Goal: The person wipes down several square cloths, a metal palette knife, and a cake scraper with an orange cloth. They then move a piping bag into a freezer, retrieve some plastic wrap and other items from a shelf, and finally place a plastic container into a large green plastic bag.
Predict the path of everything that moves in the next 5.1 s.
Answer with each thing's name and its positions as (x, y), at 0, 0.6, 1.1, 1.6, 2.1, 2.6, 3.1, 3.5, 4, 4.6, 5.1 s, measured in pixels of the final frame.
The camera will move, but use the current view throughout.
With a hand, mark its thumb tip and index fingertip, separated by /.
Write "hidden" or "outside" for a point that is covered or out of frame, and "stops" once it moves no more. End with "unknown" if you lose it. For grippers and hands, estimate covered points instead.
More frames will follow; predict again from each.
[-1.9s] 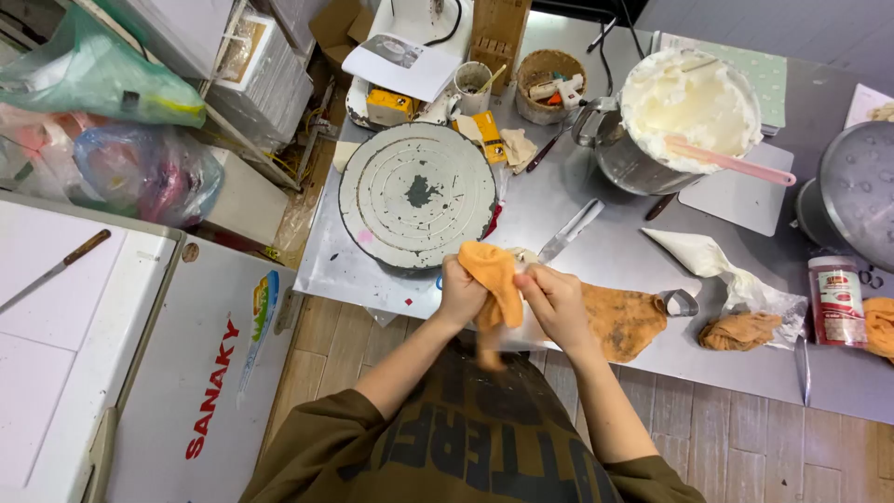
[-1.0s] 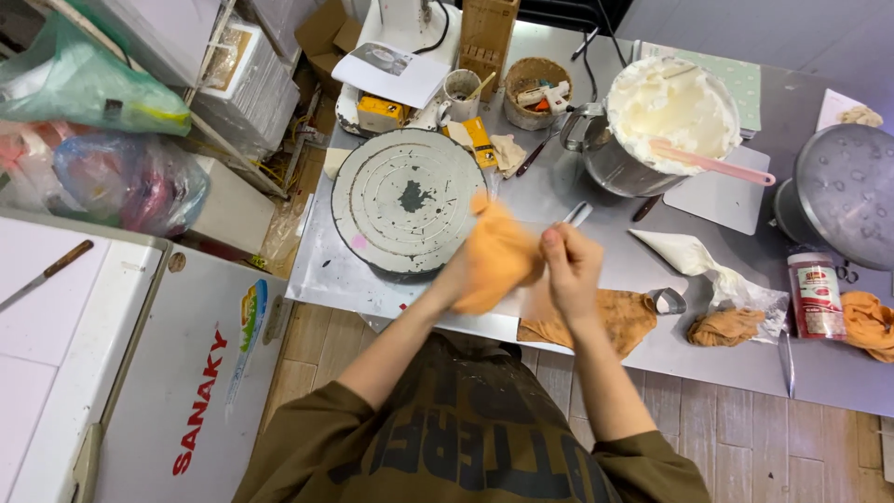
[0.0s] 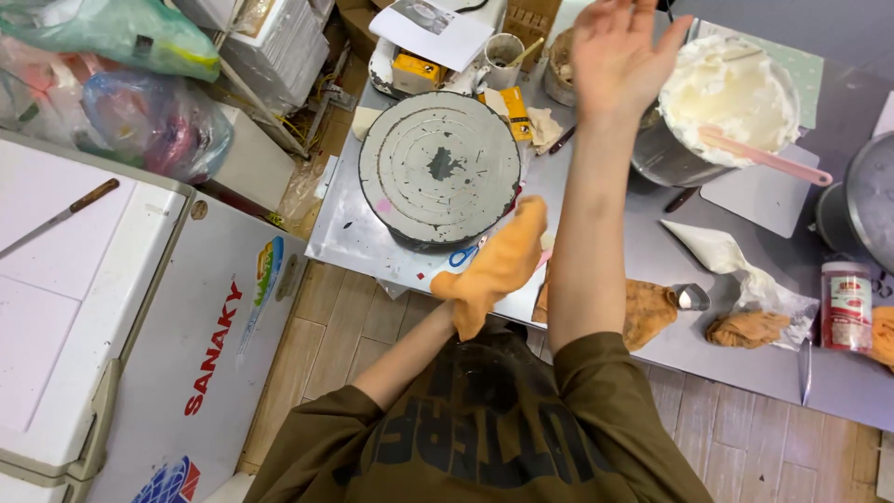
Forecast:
orange cloth: (496, 265) (460, 255) (513, 301) (526, 288) (570, 194) (586, 191) (587, 231) (659, 217) (568, 267) (624, 244) (641, 222)
left hand: (547, 304)/(558, 279) (460, 239)/(483, 235) (504, 287)/(528, 286) (451, 249)/(461, 256) (471, 151)/(470, 121) (479, 162)/(491, 139) (481, 172)/(474, 175) (493, 119)/(572, 143) (555, 253)/(570, 246) (622, 273)/(630, 246) (660, 255)/(663, 221)
right hand: (686, 22)/outside (580, 200)/(552, 171) (584, 330)/(565, 308) (617, 304)/(609, 297) (681, 201)/(698, 168) (703, 205)/(716, 190) (720, 272)/(724, 264) (753, 253)/(744, 210) (581, 258)/(617, 232) (708, 260)/(727, 231) (885, 279)/outside

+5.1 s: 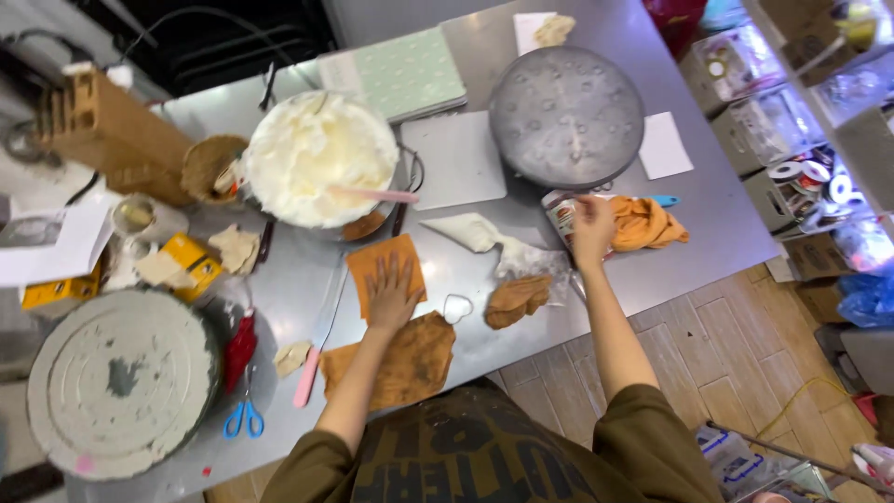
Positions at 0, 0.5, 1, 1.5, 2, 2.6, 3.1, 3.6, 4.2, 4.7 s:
orange cloth: (640, 222) (658, 206) (427, 296) (279, 403) (163, 449) (221, 387) (204, 327) (178, 310) (242, 353) (301, 338)
left hand: (423, 289)/(407, 258) (446, 332)/(446, 309) (440, 350)/(430, 298) (215, 419)/(239, 417) outside (111, 460)/(130, 406) (110, 377)/(85, 348) (28, 322)/(13, 316) (36, 411)/(157, 346) (265, 339)/(292, 319)
right hand: (576, 206)/(584, 200) (678, 192)/(688, 192) (438, 335)/(462, 312) (330, 362)/(315, 347) (271, 378)/(227, 380) (316, 344)/(307, 328) (301, 311)/(280, 279) (300, 271)/(300, 261) (348, 302)/(303, 276) (336, 324)/(343, 292)

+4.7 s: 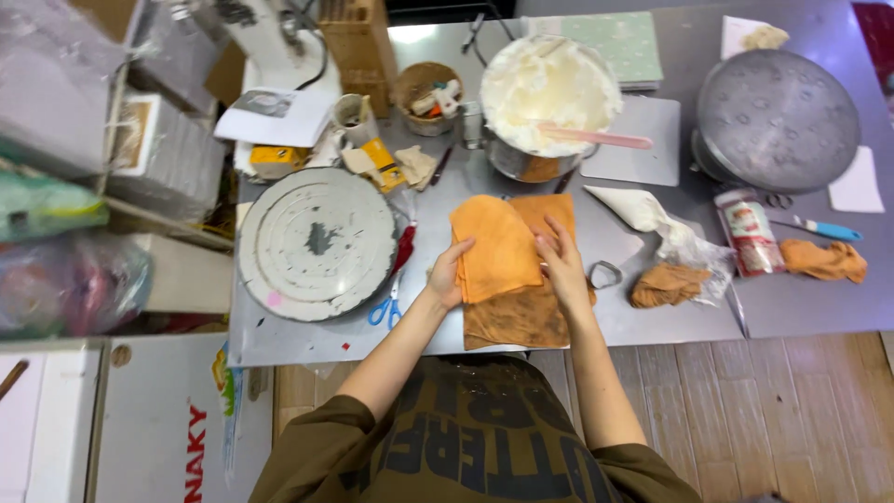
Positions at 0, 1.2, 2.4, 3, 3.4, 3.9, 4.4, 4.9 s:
orange cloth: (496, 249) (535, 233) stops
stained brownish-orange cloth: (668, 284) (650, 281) (529, 333) (558, 315) (552, 297) (533, 338) (539, 321) (531, 325)
left hand: (470, 239)/(491, 230) (605, 279)/(603, 248) (475, 325)/(480, 311) (464, 296)/(462, 288) (475, 237)/(467, 225) (463, 361)/(468, 346) (510, 307)/(511, 287) (526, 309)/(519, 288)
right hand: (543, 239)/(548, 216) (669, 276)/(669, 267) (604, 341)/(609, 333) (663, 306)/(666, 278) (687, 288)/(692, 280) (632, 396)/(628, 392) (565, 350)/(566, 354) (533, 343)/(523, 352)

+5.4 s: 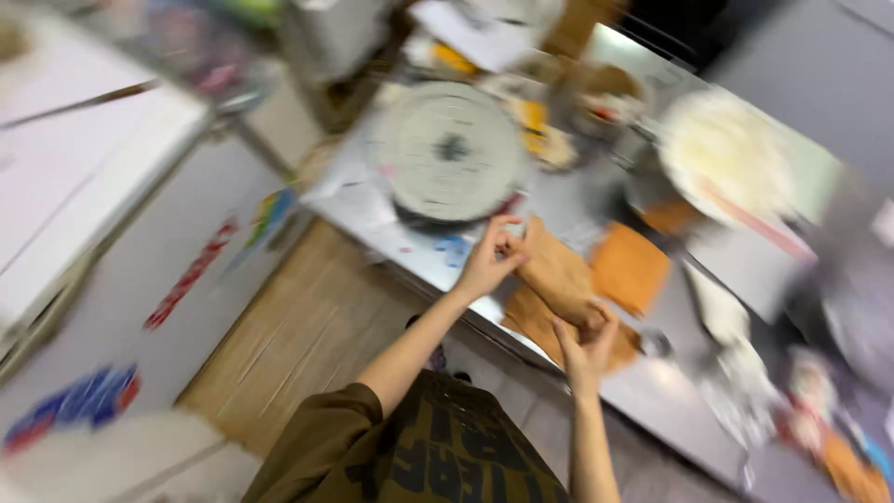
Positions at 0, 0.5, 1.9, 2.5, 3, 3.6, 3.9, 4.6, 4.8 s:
orange cloth: (630, 268) (630, 268) (630, 268) (630, 268) (630, 268) (581, 274) (609, 288) stops
stained brownish-orange cloth: (556, 271) (71, 290) (49, 150) (31, 187) (31, 187) (31, 187) hidden hidden hidden
dark-stained orange cloth: (545, 328) (545, 328) (545, 328) (545, 328) (494, 303) (511, 316) stops
orange cloth with green marks: (849, 468) (849, 468) (849, 468) (849, 468) (849, 468) (849, 468) (849, 468) (803, 456) outside
left hand: (528, 259)/(521, 234) (244, 294)/(230, 290) (186, 182)/(147, 156) (437, 289)/(448, 271) (527, 320)/(529, 309) (513, 311)/(517, 285) (555, 327)/(575, 296) (658, 406)/(673, 381) (731, 436)/(754, 417)
right hand: (555, 320)/(581, 305) (293, 268)/(289, 257) (359, 313)/(370, 308) (596, 318)/(601, 313) (531, 325)/(541, 324) (590, 291)/(614, 291) (633, 324)/(655, 318) (831, 467)/(847, 477) outside

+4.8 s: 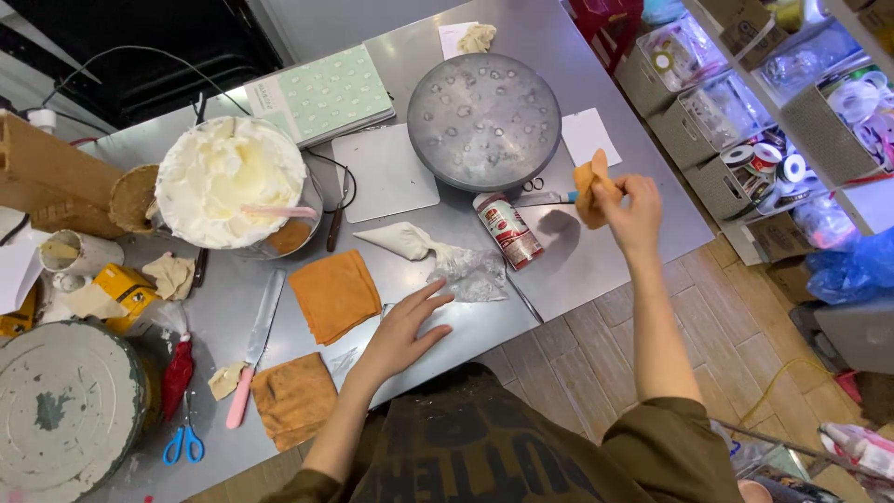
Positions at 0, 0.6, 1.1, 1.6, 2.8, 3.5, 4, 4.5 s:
orange cloth with green marks: (591, 190) (448, 357) (383, 351) (454, 284) (482, 246) (403, 325) (333, 300) (336, 283)
left hand: (449, 330)/(451, 297) (424, 368)/(411, 350) (257, 337)/(321, 298) (338, 249)/(373, 225) (324, 181)/(357, 180) (376, 291)/(414, 283) (309, 293)/(285, 286) (368, 303)/(346, 281)
right hand: (602, 187)/(613, 189) (512, 242)/(520, 232) (495, 228)/(467, 222) (544, 230)/(524, 213) (641, 174)/(618, 170) (426, 290)/(410, 278) (496, 270)/(498, 246) (519, 252)/(544, 227)

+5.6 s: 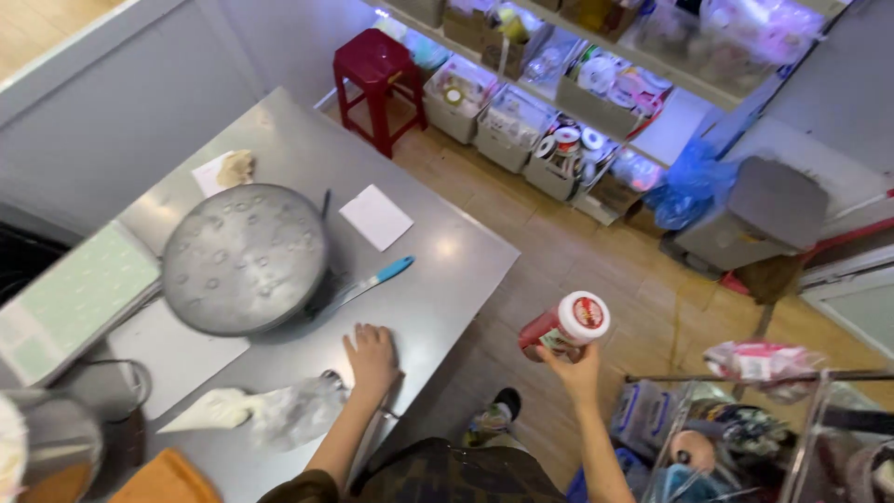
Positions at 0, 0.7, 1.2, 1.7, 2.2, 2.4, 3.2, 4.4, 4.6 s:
orange cloth with green marks: (168, 481) (168, 481) (168, 481) (168, 481) (168, 481) (168, 481) (168, 481) (193, 492) outside
red jar with white lid: (566, 327) outside outside hidden hidden hidden hidden hidden hidden
left hand: (406, 374)/(386, 333) (568, 158)/(547, 121) outside unknown
right hand: (542, 351)/(571, 324) (559, 163)/(562, 124) (609, 66)/(616, 42) (572, 72)/(576, 58) (728, 82)/(752, 68) (737, 267)/(752, 267) outside (205, 480)/(209, 442) (216, 492)/(215, 449)

